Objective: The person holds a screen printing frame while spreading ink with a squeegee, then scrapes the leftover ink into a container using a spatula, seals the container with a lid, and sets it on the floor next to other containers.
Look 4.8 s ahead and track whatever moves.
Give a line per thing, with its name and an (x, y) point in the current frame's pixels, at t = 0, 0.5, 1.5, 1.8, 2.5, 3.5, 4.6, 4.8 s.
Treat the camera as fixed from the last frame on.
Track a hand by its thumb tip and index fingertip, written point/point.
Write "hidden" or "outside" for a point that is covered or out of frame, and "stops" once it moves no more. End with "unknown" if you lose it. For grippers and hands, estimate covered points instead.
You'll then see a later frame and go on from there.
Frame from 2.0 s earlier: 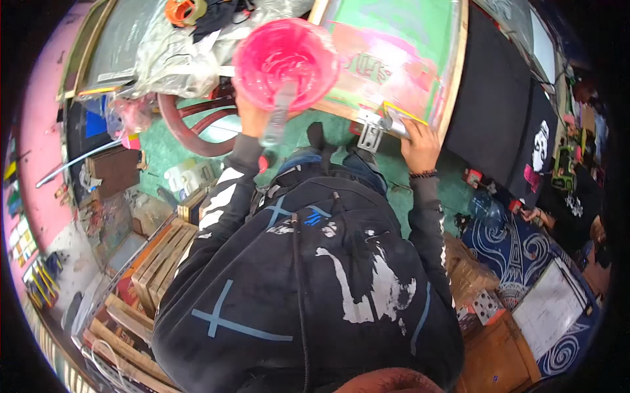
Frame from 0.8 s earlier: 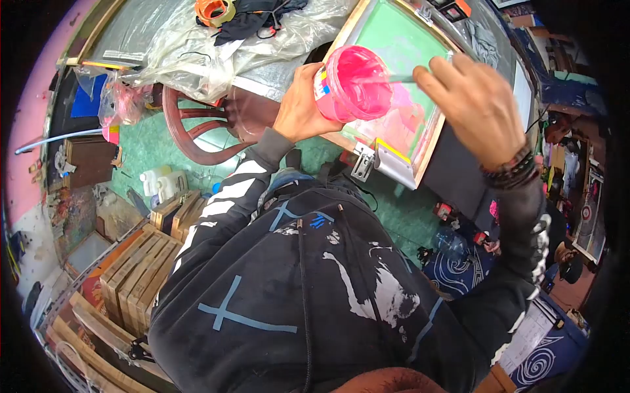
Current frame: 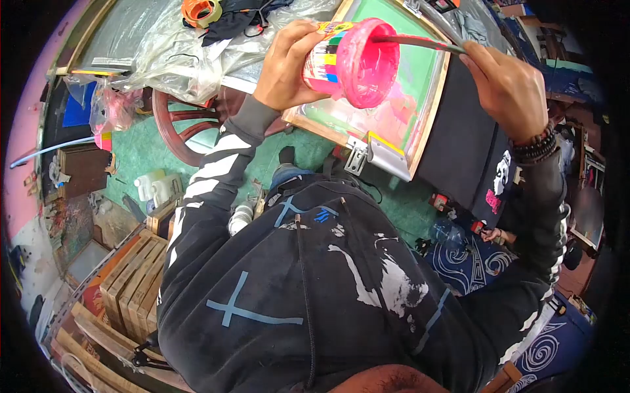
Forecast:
pink ink tub: (352, 63) (365, 38) (364, 36) (364, 39) (342, 41) (368, 45) (352, 47) (355, 51)
long ink spatula: (418, 42) (432, 71) (411, 48) (396, 71) (423, 74) (438, 61) (445, 95) (456, 78)
left hand: (338, 87)/(325, 33) (361, 59)/(343, 26) (362, 61)/(327, 20) (362, 66)/(331, 23) (344, 77)/(305, 32) (370, 89)/(326, 34) (360, 86)/(315, 37) (356, 88)/(315, 36)
right hand: (472, 60)/(468, 46) (456, 87)/(458, 90) (440, 68)/(447, 70) (432, 100)/(429, 88) (479, 109)/(473, 94) (470, 95)/(465, 110) (486, 120)/(492, 143) (501, 108)/(509, 132)

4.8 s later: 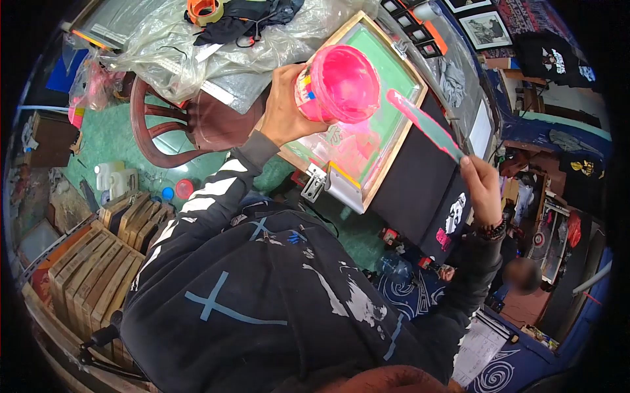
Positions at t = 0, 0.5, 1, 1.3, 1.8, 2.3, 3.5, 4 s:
pink ink tub: (338, 85) (332, 83) (302, 72) (277, 62) (250, 94) (276, 108) (225, 52) (304, 73)
long ink spatula: (426, 125) (395, 127) (400, 116) (394, 109) (381, 100) (349, 129) (291, 144) (245, 112)
left hand: (329, 120)/(305, 64) (322, 113)/(299, 64) (303, 116)/(262, 60) (286, 110)/(234, 63) (272, 131)/(249, 97) (292, 145)/(271, 114) (235, 86)/(228, 68) (296, 111)/(305, 83)
right hand: (463, 157)/(467, 179) (423, 159)/(435, 167) (428, 160)/(436, 152) (428, 155)/(435, 148) (415, 163)/(403, 169) (416, 189)/(417, 180) (309, 159)/(320, 155) (274, 172)/(287, 168)

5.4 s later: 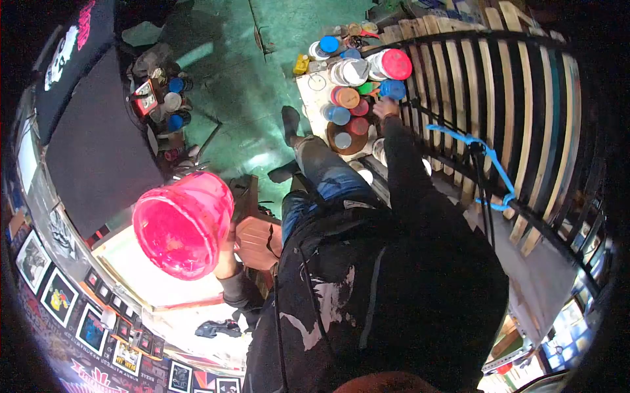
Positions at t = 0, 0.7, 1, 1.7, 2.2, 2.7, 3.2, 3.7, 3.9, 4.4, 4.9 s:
pink ink tub: (185, 224) (354, 34) (371, 39) (372, 40) (366, 41) outside outside outside outside outside outside
pink round lid: (396, 65) (396, 65) (396, 65) (396, 64) (401, 56) outside outside outside outside outside outside
translucent white lid: hidden hidden hidden hidden hidden outside hidden hidden (496, 18) (403, 60) (394, 66)
left hand: (230, 224)/(225, 220) (346, 47)/(342, 20) (359, 48)/(365, 25) (361, 48)/(367, 26) (354, 51)/(358, 24) (383, 5)/outside outside outside outside outside outside
right hand: (374, 107)/(377, 106) (397, 91)/(409, 89) (411, 80)/(405, 82) (412, 74)/(406, 73) (409, 64)/(408, 62) outside outside outside (503, 56)/(496, 48) (405, 78)/(403, 72) (399, 89)/(397, 88)

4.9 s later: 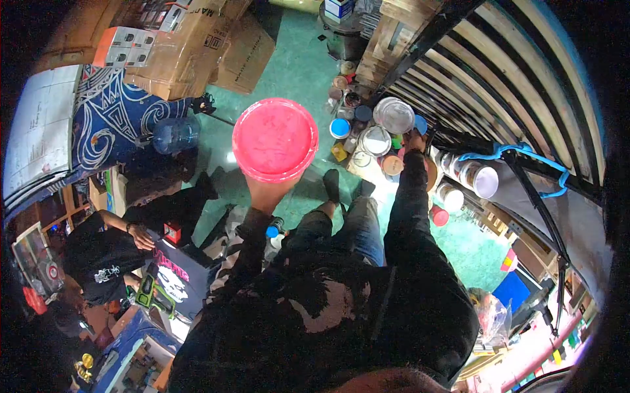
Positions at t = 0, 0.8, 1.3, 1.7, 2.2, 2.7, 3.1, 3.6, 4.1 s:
pink ink tub: (275, 146) (346, 166) (364, 198) (378, 240) (430, 284) (480, 296) (478, 289) (452, 249) (441, 229)
pink round lid: (275, 139) (365, 171) (376, 211) (397, 217) (446, 285) (477, 290) (477, 285) (450, 246) (440, 227)
left hand: (299, 164)/(287, 143) (358, 187)/(317, 135) (368, 209)/(338, 163) (365, 264)/(381, 184) (406, 280)/(441, 233) (449, 282)/(486, 262) (461, 276)/(486, 262) (439, 226)/(440, 215) (418, 205)/(418, 195)
right hand: (416, 127)/(414, 124) (371, 218)/(365, 183) (370, 256)/(373, 213) (440, 306)/(450, 264) (463, 309)/(461, 281) (479, 289)/(486, 270) (470, 285)/(473, 276) (441, 246)/(439, 253) (428, 227)/(426, 234)

